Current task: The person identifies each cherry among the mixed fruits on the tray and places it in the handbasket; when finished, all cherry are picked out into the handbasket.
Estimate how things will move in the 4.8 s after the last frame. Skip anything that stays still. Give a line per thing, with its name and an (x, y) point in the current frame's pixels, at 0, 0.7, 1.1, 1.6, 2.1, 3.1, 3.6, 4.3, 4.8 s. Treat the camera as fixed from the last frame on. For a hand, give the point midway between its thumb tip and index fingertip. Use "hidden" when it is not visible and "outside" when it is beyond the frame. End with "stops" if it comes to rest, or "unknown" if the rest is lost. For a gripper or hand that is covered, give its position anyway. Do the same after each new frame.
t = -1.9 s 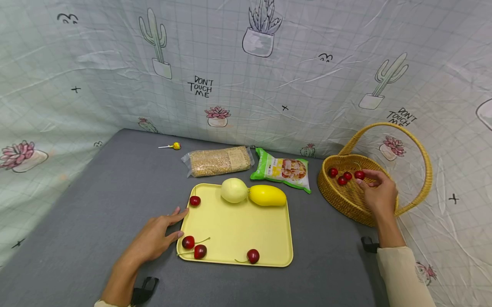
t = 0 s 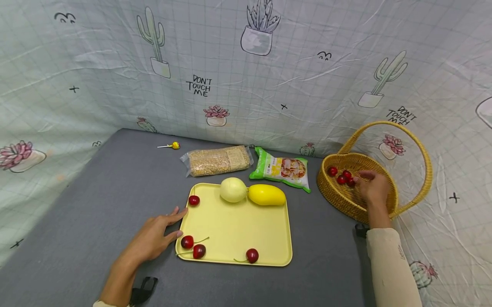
red cherry: (252, 255) (252, 255) (252, 255) (252, 255) (252, 255) (252, 255) (252, 255) (253, 240) (261, 222)
right hand: (357, 175) (366, 161) (351, 158) (315, 173) (280, 205) (248, 256) (248, 262) (249, 244) (257, 226)

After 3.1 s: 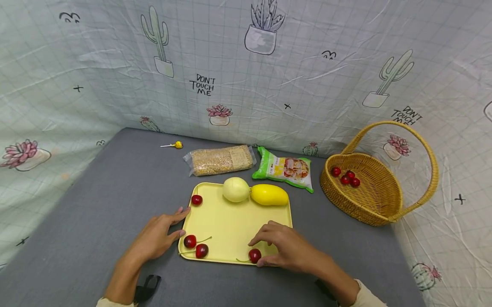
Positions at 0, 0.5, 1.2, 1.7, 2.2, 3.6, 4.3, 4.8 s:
red cherry: (254, 255) (255, 255) (256, 240) (264, 223) (285, 201) (341, 173) (362, 170) (367, 168)
right hand: (251, 256) (251, 262) (252, 244) (260, 226) (281, 203) (338, 170) (360, 167) (366, 164)

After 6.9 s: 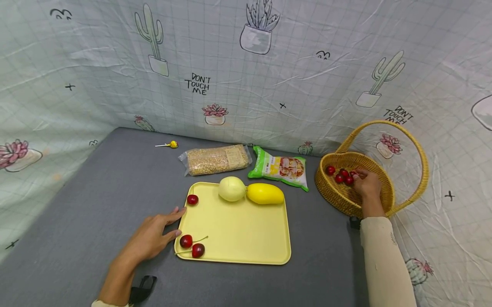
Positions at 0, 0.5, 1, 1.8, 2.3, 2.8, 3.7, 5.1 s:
red cherry: (198, 250) (198, 250) (198, 250) (198, 250) (198, 250) (198, 250) (200, 253) (235, 213)
right hand: (357, 171) (362, 154) (337, 148) (276, 178) (235, 218) (209, 248) (196, 259) (230, 217)

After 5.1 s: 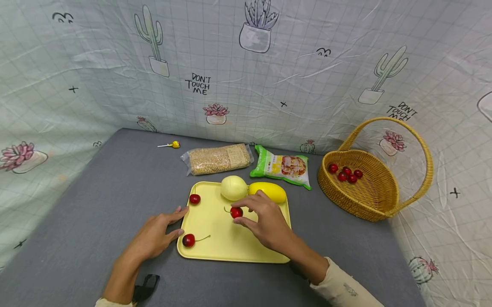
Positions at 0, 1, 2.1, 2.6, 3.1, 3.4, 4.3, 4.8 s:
red cherry: (236, 212) (278, 183) (323, 170) (342, 171) (357, 171) (357, 174) (352, 177) (345, 184)
right hand: (231, 216) (273, 184) (322, 168) (341, 166) (355, 168) (355, 172) (349, 182) (350, 178)

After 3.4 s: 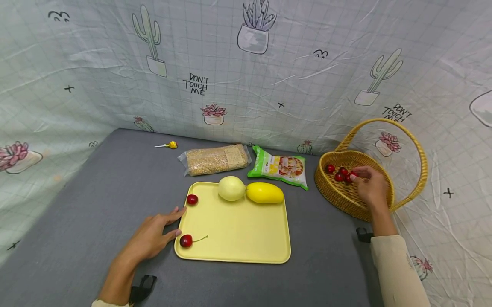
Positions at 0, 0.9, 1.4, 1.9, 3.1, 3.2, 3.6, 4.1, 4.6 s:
red cherry: (354, 174) (349, 177) (342, 184) stops
right hand: (352, 172) (345, 182) (347, 178) (337, 162) (258, 198) (250, 204) (223, 226) (198, 244) (185, 252)

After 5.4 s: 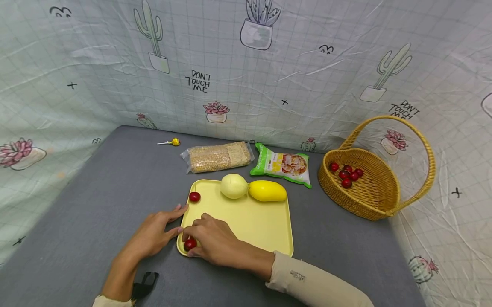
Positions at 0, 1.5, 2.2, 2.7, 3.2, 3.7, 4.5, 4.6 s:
red cherry: (190, 244) (245, 204) (288, 183) (315, 176) (341, 170) (357, 170) (362, 177) (361, 178)
right hand: (182, 249) (240, 208) (284, 185) (314, 177) (340, 169) (356, 167) (360, 178) (359, 179)

